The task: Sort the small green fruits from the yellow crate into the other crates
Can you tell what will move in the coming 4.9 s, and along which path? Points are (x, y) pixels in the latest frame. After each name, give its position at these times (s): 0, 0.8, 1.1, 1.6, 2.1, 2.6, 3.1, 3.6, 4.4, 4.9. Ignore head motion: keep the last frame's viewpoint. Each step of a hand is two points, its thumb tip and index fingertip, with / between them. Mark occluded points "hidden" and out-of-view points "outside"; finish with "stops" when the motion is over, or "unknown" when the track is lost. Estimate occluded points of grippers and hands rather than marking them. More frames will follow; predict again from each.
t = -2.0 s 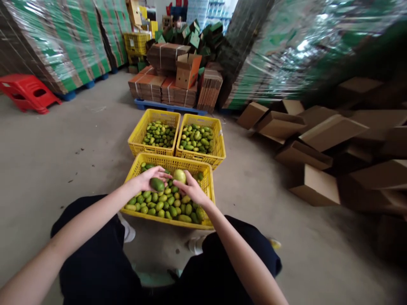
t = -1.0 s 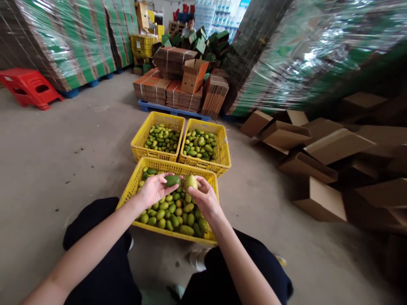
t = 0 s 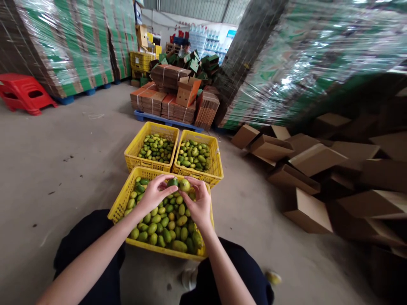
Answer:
dark green oval fruit: (173, 183) (170, 185) (172, 180) (162, 183) (163, 186) (160, 187) (170, 194) (176, 191) (186, 184) (185, 183)
yellow-green oval fruit: (184, 185) (183, 188) (185, 184) (184, 189) (181, 193) (183, 194) (174, 189) (166, 184) (174, 181) (171, 179)
left hand: (177, 189)/(175, 179) (171, 177)/(171, 182) (172, 180)/(170, 174) (164, 170)/(168, 177) (165, 170)/(171, 179) (164, 172)/(168, 181) (164, 181)/(172, 177) (166, 175)/(167, 179) (175, 186)/(177, 176) (174, 185)/(174, 171)
right hand: (181, 191)/(188, 182) (183, 184)/(190, 183) (179, 190)/(191, 181) (187, 181)/(180, 181) (184, 179)/(177, 186) (187, 180)/(179, 181) (162, 195)/(166, 181) unknown

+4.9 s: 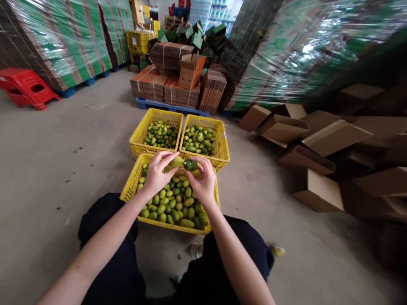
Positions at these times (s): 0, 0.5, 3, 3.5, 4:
yellow-green oval fruit: (176, 162) (168, 172) hidden hidden hidden
left hand: (179, 168)/(179, 154) (170, 162)/(177, 161) unknown
right hand: (187, 169)/(188, 159) (191, 165)/(187, 159) (190, 225)/(189, 209) (186, 226)/(184, 216) (176, 213)/(179, 213)

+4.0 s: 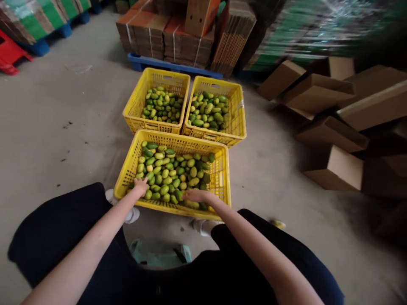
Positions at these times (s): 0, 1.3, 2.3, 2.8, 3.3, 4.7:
plump green fruit: hidden (204, 167) (200, 173) (193, 191) hidden (207, 138)
pale yellow oval fruit: hidden hidden hidden hidden (186, 146) (187, 133)
left hand: (156, 181)/(149, 181) (157, 185)/(159, 182) (161, 189)/(159, 189) (165, 193)/(163, 188) (189, 158)/(190, 139) (192, 144)/(193, 124)
right hand: (181, 196)/(184, 195) (199, 167)/(203, 163) (201, 158)/(198, 166) (191, 185)/(191, 183) unknown

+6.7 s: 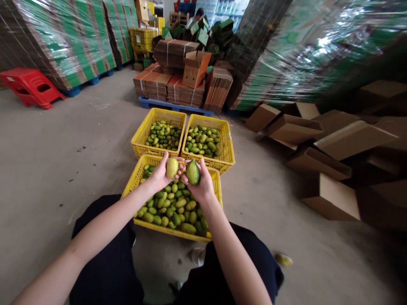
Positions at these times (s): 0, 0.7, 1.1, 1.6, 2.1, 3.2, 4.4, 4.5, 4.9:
pale yellow oval fruit: (172, 168) (170, 168) (168, 168) (170, 163) (170, 162) (179, 162) (166, 162) (169, 160) (171, 163)
left hand: (172, 149)/(182, 161) (174, 153)/(177, 161) (167, 157)/(176, 161) (166, 159)/(176, 161) (164, 158)/(177, 163) (183, 170)/(182, 158) (168, 150)/(172, 150) (167, 148)/(172, 145) (164, 149)/(174, 147)
right hand: (197, 156)/(187, 163) (192, 159)/(189, 167) (192, 161)/(186, 166) (191, 166)/(188, 166) (190, 163)/(187, 166) (193, 169)/(193, 158) (193, 161)/(193, 157) (197, 156)/(194, 156) (204, 156)/(195, 157)

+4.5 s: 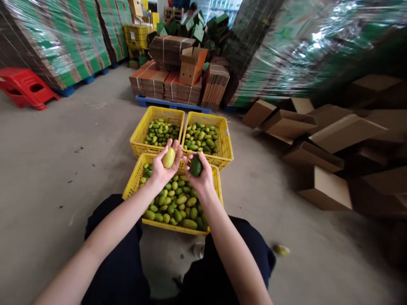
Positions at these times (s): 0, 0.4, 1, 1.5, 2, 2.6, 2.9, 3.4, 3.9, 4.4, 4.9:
plump green fruit: (196, 165) (196, 168) (194, 165) (195, 162) (197, 154) (196, 153) (199, 163) (194, 169) (195, 171) (199, 158) (196, 163)
pale yellow oval fruit: (169, 158) (171, 161) (172, 159) (169, 155) (181, 150) (183, 151) (170, 154) (173, 161) (175, 165) (180, 152) (175, 157)
left hand: (167, 145)/(171, 142) (164, 147)/(173, 145) (166, 150)/(173, 149) (166, 152)/(173, 150) (186, 156)/(180, 146) (182, 155)/(184, 142) (170, 143)/(176, 147) (174, 147)/(183, 153) (174, 155)/(184, 158) (185, 156)/(181, 147) (176, 149)/(184, 143)
right hand: (197, 153)/(194, 153) (203, 153)/(195, 154) (200, 155)/(194, 155) (202, 159)/(195, 156) (192, 158)/(200, 149) (195, 160)/(198, 147) (202, 153)/(198, 156) (195, 155)/(191, 158) (193, 158)/(192, 160) (192, 165)/(200, 149) (196, 160)/(194, 151)

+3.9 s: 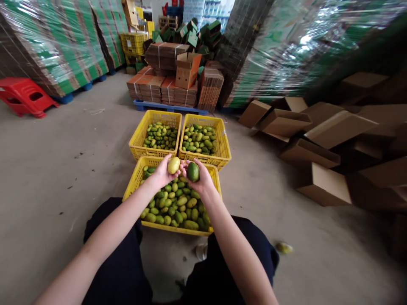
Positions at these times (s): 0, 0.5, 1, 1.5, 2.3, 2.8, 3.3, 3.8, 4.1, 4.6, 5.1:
plump green fruit: (193, 171) (197, 158) (194, 162) (194, 166) (192, 167) (192, 168) (192, 169) (197, 170) (198, 173) (193, 172) (192, 174)
pale yellow oval fruit: (174, 165) (179, 152) (173, 157) (171, 164) (170, 165) (169, 162) (169, 161) (170, 165) (172, 166) stops
left hand: (173, 156)/(183, 159) (183, 156)/(179, 147) (174, 149)/(181, 144) (166, 154)/(170, 148) (165, 155)/(167, 154) (165, 153)/(169, 145) (164, 153)/(170, 144) (166, 156)/(172, 148) (168, 159)/(175, 151) stops
right hand: (191, 158)/(190, 160) (190, 164)/(198, 149) (194, 159)/(191, 151) (203, 154)/(196, 152) (194, 158)/(191, 153) (194, 157)/(194, 154) (194, 158)/(193, 154) (201, 159)/(199, 156) (203, 162)/(200, 159) (195, 161)/(195, 159) (192, 162)/(193, 161)

